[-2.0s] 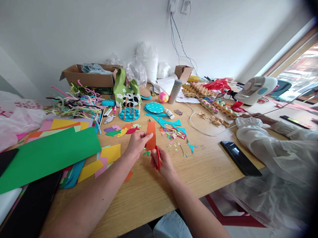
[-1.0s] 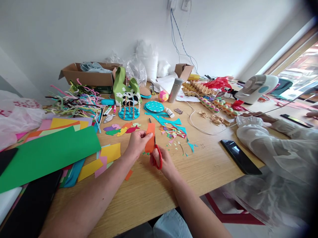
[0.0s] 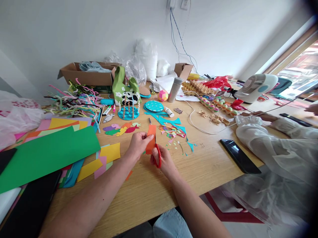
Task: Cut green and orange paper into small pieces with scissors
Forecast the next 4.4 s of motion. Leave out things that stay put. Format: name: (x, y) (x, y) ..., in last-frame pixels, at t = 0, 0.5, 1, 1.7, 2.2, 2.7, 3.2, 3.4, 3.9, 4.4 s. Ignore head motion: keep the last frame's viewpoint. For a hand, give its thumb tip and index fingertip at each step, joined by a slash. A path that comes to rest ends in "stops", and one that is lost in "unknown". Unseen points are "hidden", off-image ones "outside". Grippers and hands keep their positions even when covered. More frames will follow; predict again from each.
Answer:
orange paper strip: (151, 139) (151, 140) (150, 140) (150, 142) (150, 142) (150, 144) (150, 145) (150, 146) stops

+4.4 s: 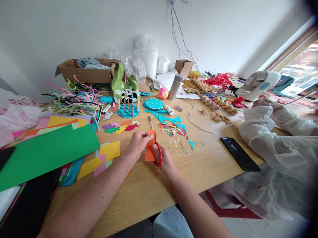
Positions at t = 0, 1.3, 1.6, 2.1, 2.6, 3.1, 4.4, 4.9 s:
orange paper strip: (151, 145) (150, 142) (148, 140) (154, 134) (143, 123) stops
red-handled scissors: (158, 151) (174, 144) (177, 143) (168, 145) (187, 143) (175, 144) (152, 152) (153, 152)
left hand: (156, 136)/(153, 139) (153, 133)/(151, 136) (151, 130)/(149, 133) (157, 135)/(154, 138) (146, 126)/(143, 127) (147, 127)/(145, 127) stops
right hand: (153, 144)/(150, 152) (179, 136)/(169, 145) (180, 134)/(172, 140) (155, 143)/(159, 145) (194, 136)/(175, 139) (187, 134)/(164, 144) (143, 150)/(149, 158) (144, 149)/(150, 157)

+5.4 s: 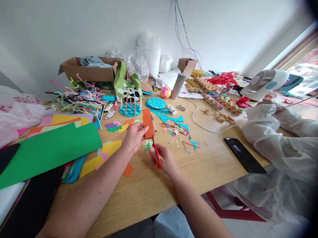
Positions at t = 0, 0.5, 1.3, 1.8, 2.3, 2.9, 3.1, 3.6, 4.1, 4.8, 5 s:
left hand: (152, 127)/(149, 126) (153, 126)/(149, 127) (152, 127)/(150, 127) (152, 127)/(150, 127) (153, 127)/(150, 127) (155, 129)/(154, 128) (155, 129)/(154, 128) (155, 129)/(152, 130) (156, 130)/(153, 132) (157, 130)/(153, 134) (157, 131)/(153, 135)

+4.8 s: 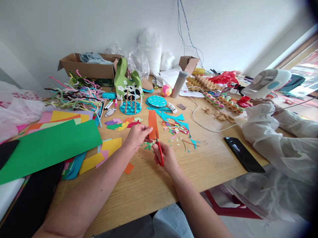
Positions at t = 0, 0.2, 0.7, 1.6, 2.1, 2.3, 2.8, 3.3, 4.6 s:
orange paper strip: (153, 124) (154, 125) (154, 127) (155, 129) (153, 129) (152, 129) (153, 130) (153, 130) (155, 132)

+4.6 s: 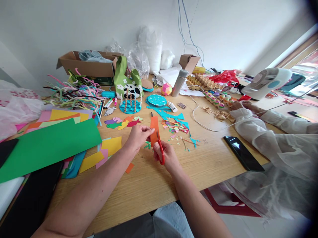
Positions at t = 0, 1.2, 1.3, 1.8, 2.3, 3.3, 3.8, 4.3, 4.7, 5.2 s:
orange paper strip: (155, 131) (154, 131) (154, 131) (154, 131) (153, 133) (154, 135) (154, 137) stops

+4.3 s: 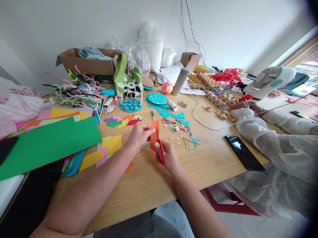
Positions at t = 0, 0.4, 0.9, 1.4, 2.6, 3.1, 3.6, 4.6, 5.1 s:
orange paper strip: (155, 136) (154, 136) (155, 137) (155, 137) (154, 140) (155, 141) (155, 142) stops

